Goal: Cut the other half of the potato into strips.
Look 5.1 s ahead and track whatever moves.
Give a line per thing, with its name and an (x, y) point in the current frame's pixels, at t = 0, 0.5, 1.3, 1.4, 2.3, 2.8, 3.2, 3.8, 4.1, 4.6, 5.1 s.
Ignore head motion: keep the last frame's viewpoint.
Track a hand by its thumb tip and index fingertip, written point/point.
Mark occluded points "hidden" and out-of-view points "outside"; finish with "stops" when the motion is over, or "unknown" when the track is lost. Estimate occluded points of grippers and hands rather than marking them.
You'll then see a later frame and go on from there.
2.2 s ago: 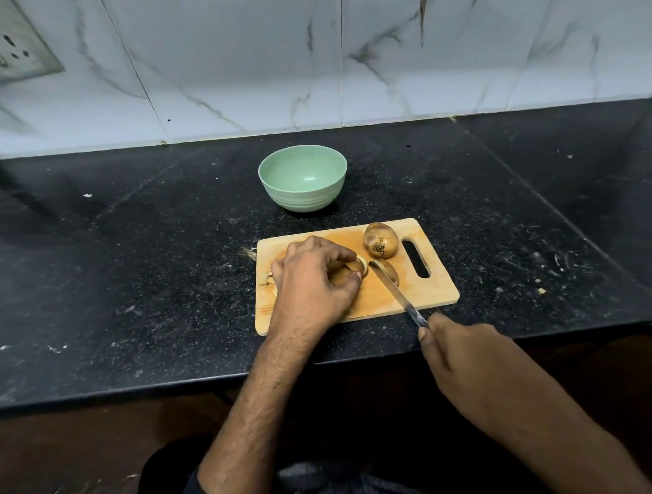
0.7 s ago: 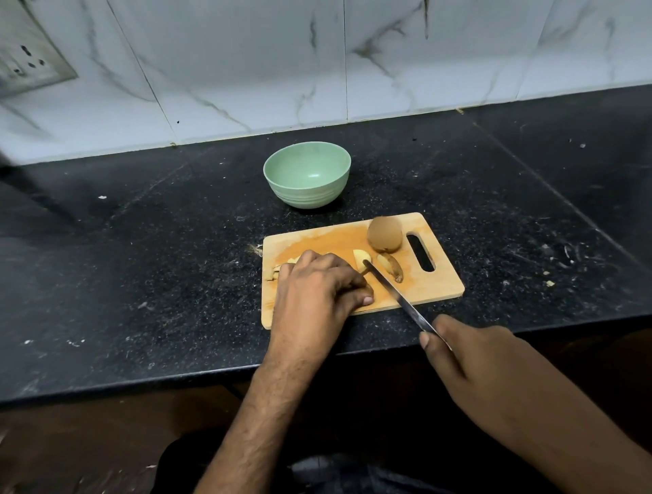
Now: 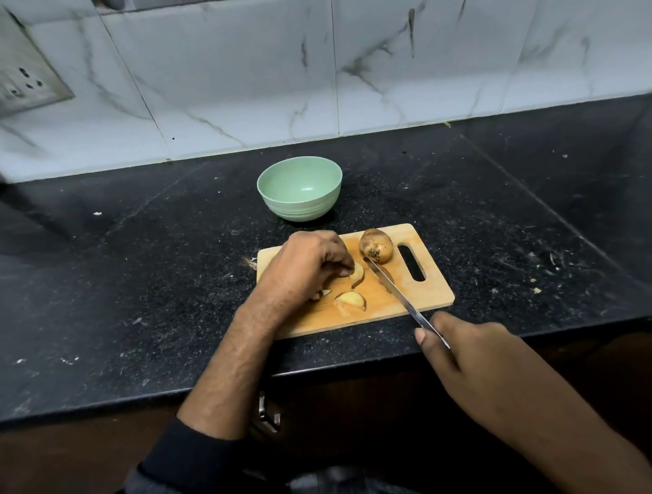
steel kitchen knife: (405, 303) (403, 308) (384, 317) (380, 321) (395, 336) (389, 320) (377, 322) (385, 330) (411, 346) (410, 327) (406, 323)
left hand: (348, 272)/(356, 266) (366, 292)/(358, 278) (363, 307)/(344, 287) (361, 307)/(342, 285) (357, 303)/(341, 283) (357, 306)/(339, 290) (354, 304)/(344, 290) (355, 305)/(346, 292) (354, 306)/(343, 291) (351, 305)/(365, 295) (365, 293)/(354, 286)
right hand: (419, 320)/(441, 345) (421, 329)/(449, 355) (401, 336)/(427, 365) (398, 336)/(422, 366) (417, 361)/(437, 381) (408, 341)/(430, 366) (398, 335)/(420, 360) (403, 344)/(424, 364) (433, 366)/(457, 388) (431, 348)/(455, 376) (421, 341)/(442, 373)

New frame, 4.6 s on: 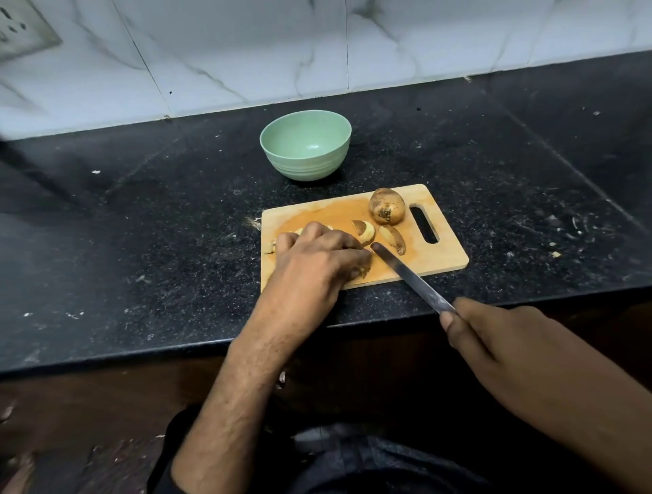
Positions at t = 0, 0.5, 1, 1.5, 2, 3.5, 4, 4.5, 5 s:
steel kitchen knife: (420, 286) (416, 282) (392, 284) (391, 282) (409, 302) (412, 314) (409, 294) (390, 291) (386, 285)
pale potato wedge: (360, 269) (360, 261) (357, 262) (358, 261) (362, 260) (361, 261) (361, 261) (338, 267) (343, 259)
left hand: (358, 266)/(373, 256) (373, 253)/(361, 246) (361, 256)/(354, 245) (361, 256)/(353, 246) (362, 254)/(353, 247) (354, 261)/(349, 256) (358, 259)/(345, 255) (328, 251)/(333, 240) (334, 250)/(338, 245)
right hand: (443, 307)/(466, 337) (432, 301)/(452, 333) (407, 301)/(431, 334) (405, 307)/(418, 318) (420, 329)/(440, 349) (424, 337)/(446, 362) (420, 310)/(446, 339) (403, 310)/(429, 337) (402, 303)/(426, 331)

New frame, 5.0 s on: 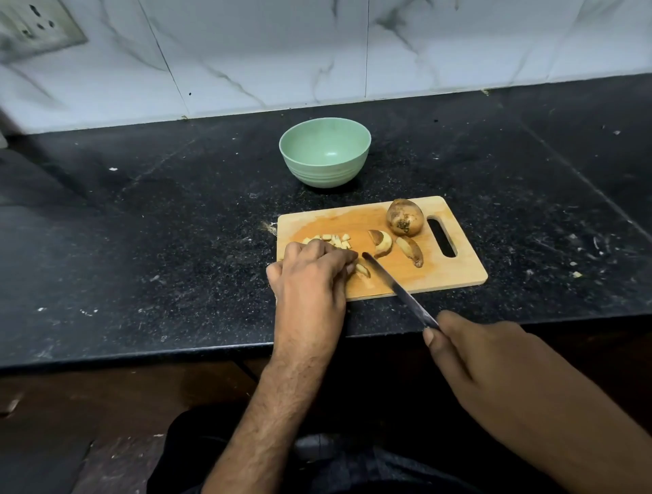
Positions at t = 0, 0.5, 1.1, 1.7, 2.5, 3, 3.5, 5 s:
steel kitchen knife: (407, 298) (430, 275) (432, 277) (433, 301) (418, 297) (445, 294) (432, 301) (440, 297)
brown-skinned potato slice: (376, 237) (376, 237) (368, 236) (386, 273) (387, 272) (388, 275) hidden hidden
left hand: (352, 259)/(356, 255) (380, 250)/(380, 232) (377, 233)/(376, 212) (406, 277)/(393, 249) (400, 272)/(394, 266) (405, 275)/(393, 254) (412, 285)/(425, 246) (406, 268)/(394, 267)
right hand: (424, 318)/(448, 348) (445, 297)/(460, 330) (448, 297)/(463, 332) (450, 318)/(472, 353) (435, 329)/(435, 335) (458, 323)/(478, 363) (443, 321)/(462, 356) (457, 321)/(472, 357)

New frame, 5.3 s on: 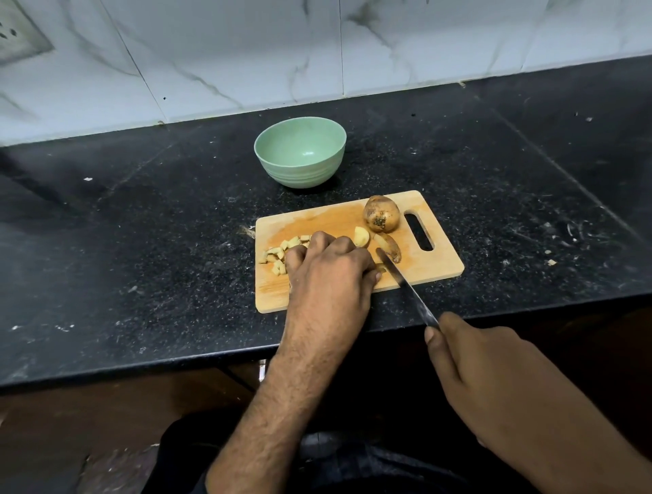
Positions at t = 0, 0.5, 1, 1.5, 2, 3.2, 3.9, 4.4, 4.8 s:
steel kitchen knife: (412, 293) (404, 298) (395, 298) (387, 293) (391, 300) (387, 299) (401, 292) (397, 278) (399, 269)
brown-skinned potato slice: hidden (369, 267) (364, 269) (364, 267) (361, 271) (355, 273) (343, 269) (349, 268) hidden
left hand: (382, 264)/(371, 266) (377, 264)/(374, 258) (370, 265)/(371, 259) (368, 261)/(367, 255) (366, 266)/(364, 260) (364, 280)/(365, 239) (330, 253)/(339, 248) (345, 241)/(348, 226) (367, 237)/(364, 216)
right hand: (425, 316)/(446, 350) (411, 320)/(431, 343) (405, 319)/(422, 345) (398, 312)/(407, 331) (400, 322)/(424, 357) (396, 319)/(422, 347) (412, 309)/(439, 339) (410, 295)/(432, 326) (414, 287)/(431, 322)

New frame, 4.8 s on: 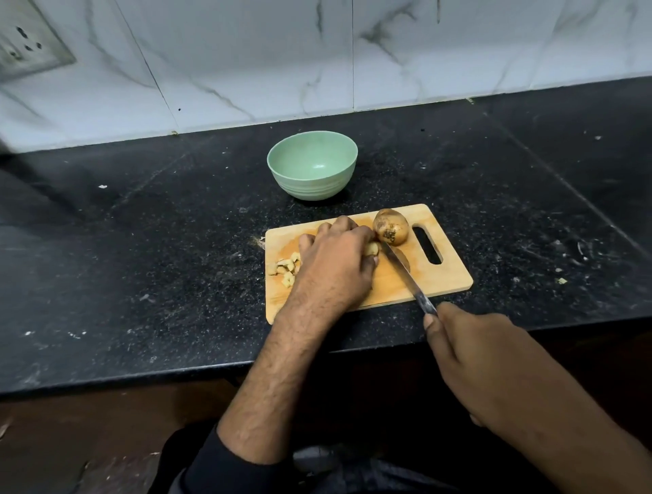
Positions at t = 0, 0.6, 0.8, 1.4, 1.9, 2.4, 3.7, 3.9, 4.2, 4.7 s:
steel kitchen knife: (412, 285) (419, 290) (411, 283) (402, 284) (405, 290) (431, 313) (417, 310) (433, 325) (425, 307) (429, 301)
thick yellow potato wedge: (372, 250) (380, 268) (379, 267) (379, 268) (380, 268) (380, 267) (381, 266) (382, 268) stops
left hand: (378, 251)/(375, 230) (394, 274)/(375, 251) (392, 269)/(378, 247) (387, 266)/(376, 248) (387, 268)/(375, 247) (386, 272)/(372, 247) (380, 270)/(373, 254) (380, 272)/(375, 256) (361, 262)/(369, 239) (383, 271)/(400, 257)
right hand: (427, 304)/(444, 339) (433, 308)/(452, 343) (424, 300)/(443, 331) (413, 304)/(424, 320) (422, 314)/(424, 327) (444, 338)/(467, 372) (430, 341)/(448, 364) (443, 353)/(468, 383) (442, 325)/(464, 363) (448, 324)/(472, 364)

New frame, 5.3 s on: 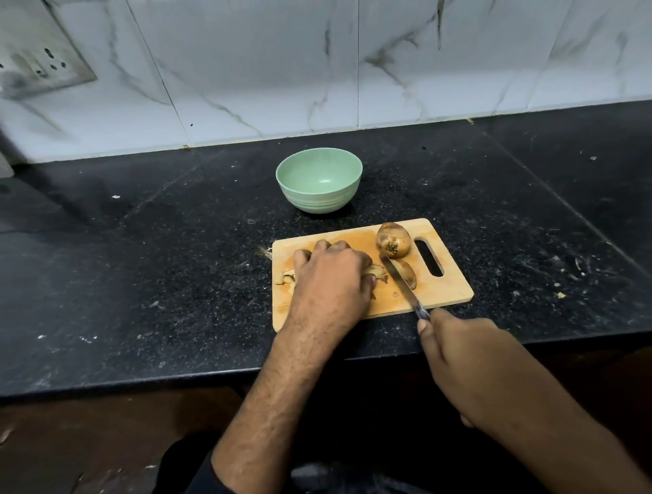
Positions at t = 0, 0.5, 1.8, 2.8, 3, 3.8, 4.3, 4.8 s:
steel kitchen knife: (409, 294) (397, 290) (395, 288) (383, 282) (397, 301) (392, 291) (383, 290) (378, 287)
right hand: (421, 307)/(431, 338) (405, 307)/(413, 327) (406, 303)/(420, 331) (398, 314)/(403, 315) (408, 330)/(416, 346) (404, 305)/(414, 330) (389, 308)/(396, 316) (391, 319)/(396, 322)

